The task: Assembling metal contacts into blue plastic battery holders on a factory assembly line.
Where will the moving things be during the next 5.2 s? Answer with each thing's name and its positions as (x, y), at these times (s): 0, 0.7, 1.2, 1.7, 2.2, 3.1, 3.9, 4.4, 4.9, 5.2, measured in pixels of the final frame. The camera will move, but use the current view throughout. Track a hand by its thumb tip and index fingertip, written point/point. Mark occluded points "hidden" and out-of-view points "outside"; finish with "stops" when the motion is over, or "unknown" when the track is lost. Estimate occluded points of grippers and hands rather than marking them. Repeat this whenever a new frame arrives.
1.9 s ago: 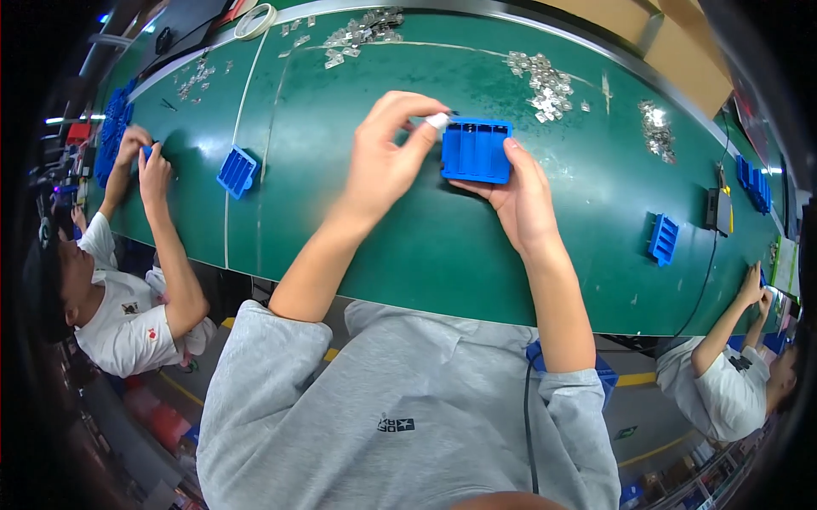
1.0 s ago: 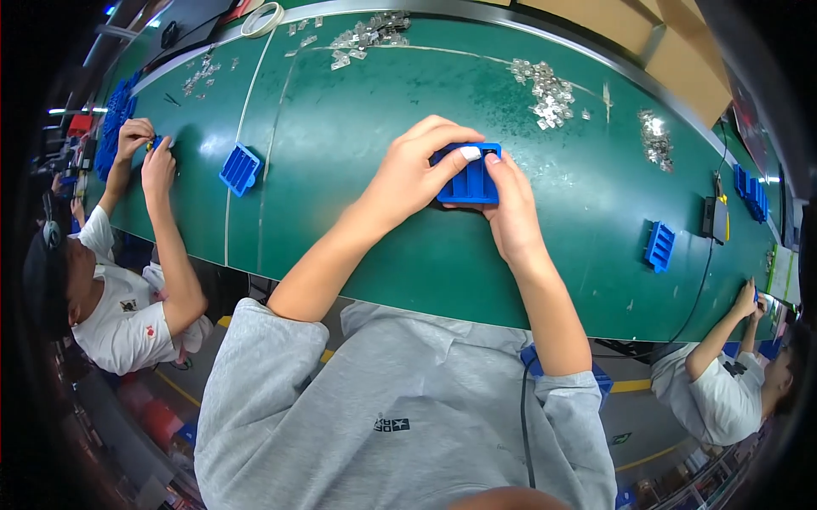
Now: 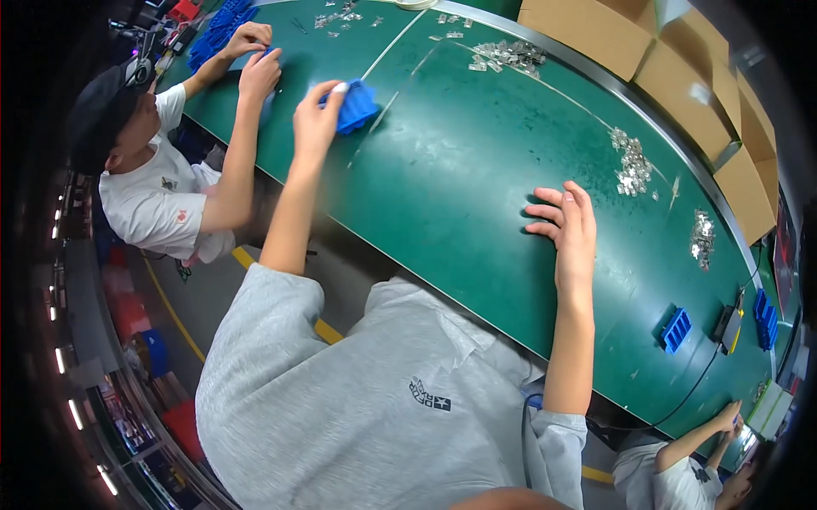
blue plastic battery holder: (351, 105) (336, 72) stops
blue plastic battery holder: (675, 329) (675, 329) (669, 322) (619, 231) (556, 183) (566, 198) (584, 193) (545, 196) stops
left hand: (345, 89)/(342, 83) (351, 82)/(326, 56) (482, 130)/(498, 103) (526, 181)/(543, 169) (537, 189)/(538, 169) (489, 73)/(488, 65) (541, 173)/(546, 172) (543, 167)/(549, 160) (538, 165)/(545, 160) (541, 171)/(548, 164)
right hand: (572, 191)/(563, 181) (677, 331)/(690, 347) (671, 318)/(695, 328) (642, 236)/(652, 218) (567, 188)/(550, 177) (580, 194)/(556, 175) (599, 191)/(577, 174) (583, 191)/(545, 176) stops

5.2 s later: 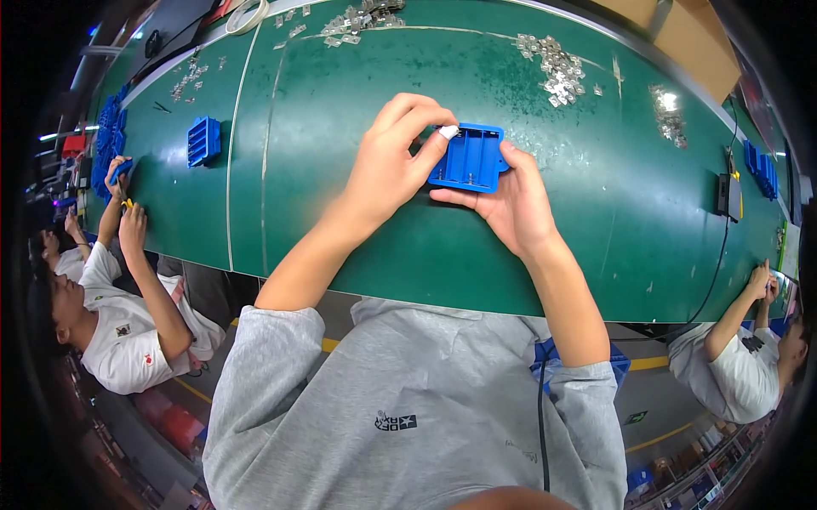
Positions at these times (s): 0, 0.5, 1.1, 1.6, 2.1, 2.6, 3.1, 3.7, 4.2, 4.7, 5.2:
blue plastic battery holder: (467, 157) (480, 172) (583, 133) (591, 129) (517, 127) (495, 147) (488, 149) (491, 149) (497, 147) (492, 156) (616, 172)
small metal contact: hidden hidden hidden hidden (457, 86) (467, 114) (471, 121) hidden hidden hidden hidden
left hand: (448, 132)/(452, 120) (468, 155)/(468, 146) (491, 48)/(494, 33) (527, 50)/(528, 43) (451, 83)/(456, 79) (455, 112)/(459, 106) (459, 118)/(465, 110) (469, 110)/(484, 113) (468, 124)/(494, 112) (466, 129)/(488, 122) (615, 89)/(617, 78)
right hand: (510, 135)/(460, 137) (486, 147)/(476, 147) (618, 122)/(566, 108) (633, 127)/(584, 105) (550, 117)/(510, 111) (523, 129)/(484, 132) (516, 132)/(480, 134) (498, 144)/(486, 132) (481, 163)/(499, 123) (472, 174)/(492, 132) (643, 166)/(584, 137)

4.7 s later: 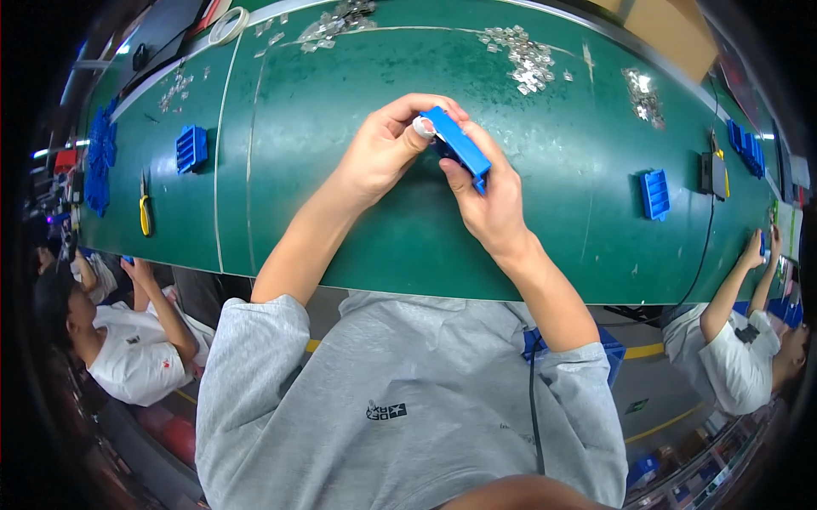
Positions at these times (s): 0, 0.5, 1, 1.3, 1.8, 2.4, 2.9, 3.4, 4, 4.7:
blue plastic battery holder: (456, 145) (679, 204) (655, 211) (648, 223) (551, 151) (439, 161) (494, 131) (486, 137) (468, 124) (459, 138)
small metal contact: hidden hidden hidden (620, 80) hidden hidden hidden hidden (430, 96) (466, 117)
left hand: (427, 122)/(451, 114) (580, 72)/(582, 62) (626, 101)/(626, 93) (618, 79)/(615, 73) (225, 238)/(224, 230) (271, 168)/(264, 163) (474, 115)/(482, 107) (472, 115)/(476, 106) (420, 98)/(424, 91) (456, 115)/(455, 107)
right hand: (438, 164)/(456, 123) (604, 140)/(540, 117) (592, 143)/(537, 140) (589, 142)/(525, 144) (539, 104)/(489, 87) (479, 110)/(439, 108) (531, 98)/(504, 96) (524, 106)/(500, 104) (497, 113)/(463, 112) (492, 121)/(446, 129)

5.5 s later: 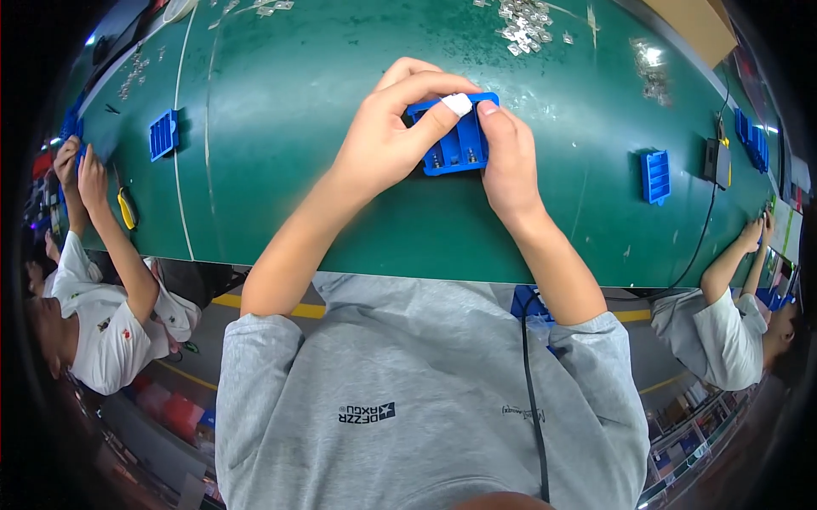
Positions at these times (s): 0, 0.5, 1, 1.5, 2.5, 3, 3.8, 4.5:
blue plastic battery holder: (454, 134) (463, 107) (461, 101) (410, 69) (158, 106) stops
blue plastic battery holder: (655, 176) (655, 176) (655, 176) (655, 176) (655, 176) (648, 157) (434, 65) (445, 76)
left hand: (460, 107)/(470, 92) (432, 71)/(456, 65) (421, 69)/(448, 62) (366, 38)/(381, 38) (380, 131)/(398, 118) (306, 203)/(318, 179) outside (382, 83)/(394, 67)
right hand: (483, 101)/(453, 111) (506, 79)/(445, 86) (519, 75)/(445, 80) (537, 72)/(476, 71) outside (641, 166)/(671, 163) (445, 59)/(436, 59) (466, 64)/(422, 67)

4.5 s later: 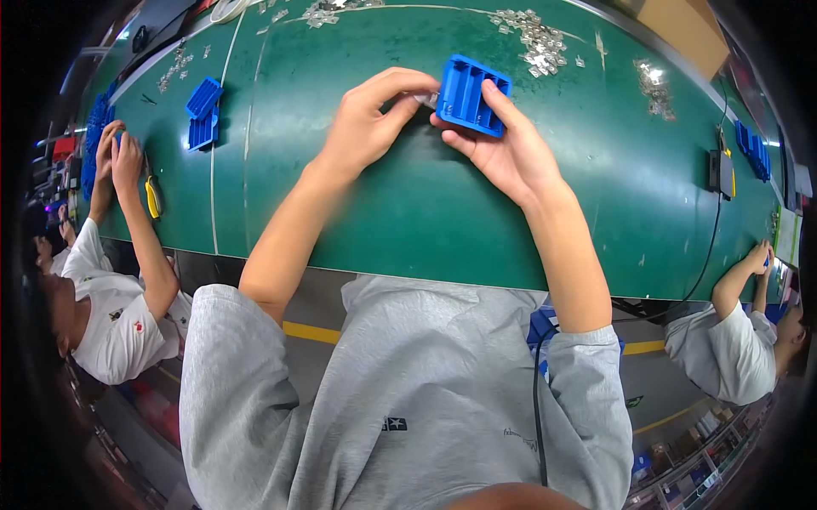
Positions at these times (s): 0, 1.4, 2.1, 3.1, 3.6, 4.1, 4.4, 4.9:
blue plastic battery holder: (474, 96) (445, 124) (439, 137) (452, 104) (464, 100) (472, 112) (470, 107) (501, 84)
left hand: (420, 97)/(432, 84) (419, 95)/(419, 86) (420, 113)/(422, 111) (519, 34)/(527, 20) (512, 9)/(509, 5) (528, 29)/(532, 21) (517, 16)/(520, 10) (450, 74)/(466, 53)
right hand: (495, 83)/(455, 85) (456, 110)/(435, 112) (431, 116)/(433, 130) (476, 99)/(459, 90) (493, 81)/(469, 96) (519, 80)/(456, 88) (515, 77)/(454, 84) (549, 75)/(493, 62)

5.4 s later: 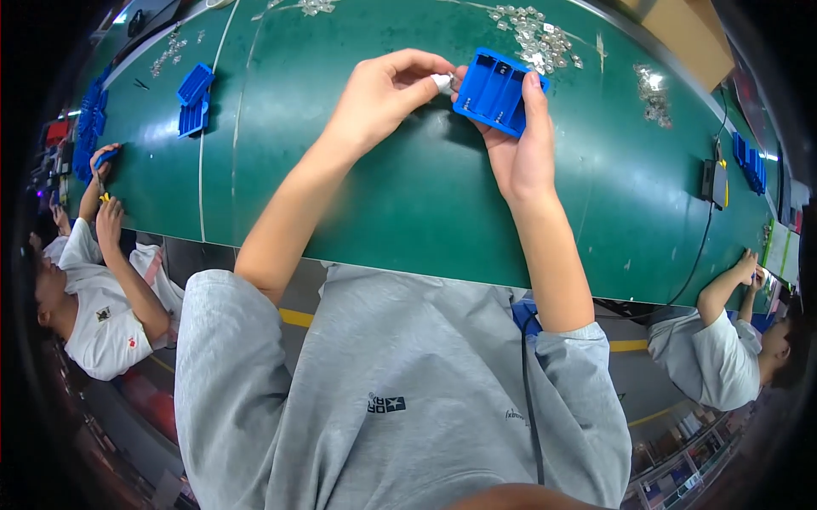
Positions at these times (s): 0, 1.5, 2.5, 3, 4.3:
blue plastic battery holder: (499, 92) (565, 84) (513, 86) (469, 102) (500, 97)
small metal contact: (454, 83) (418, 66) hidden hidden hidden
left hand: (443, 79)/(448, 69) (419, 59)/(418, 53) (406, 255)/(411, 225) (400, 255)/(397, 249) (456, 106)/(461, 99)
right hand: (537, 77)/(487, 69) (592, 78)/(560, 56) (538, 71)/(503, 52) (488, 81)/(454, 72) (520, 77)/(490, 74)

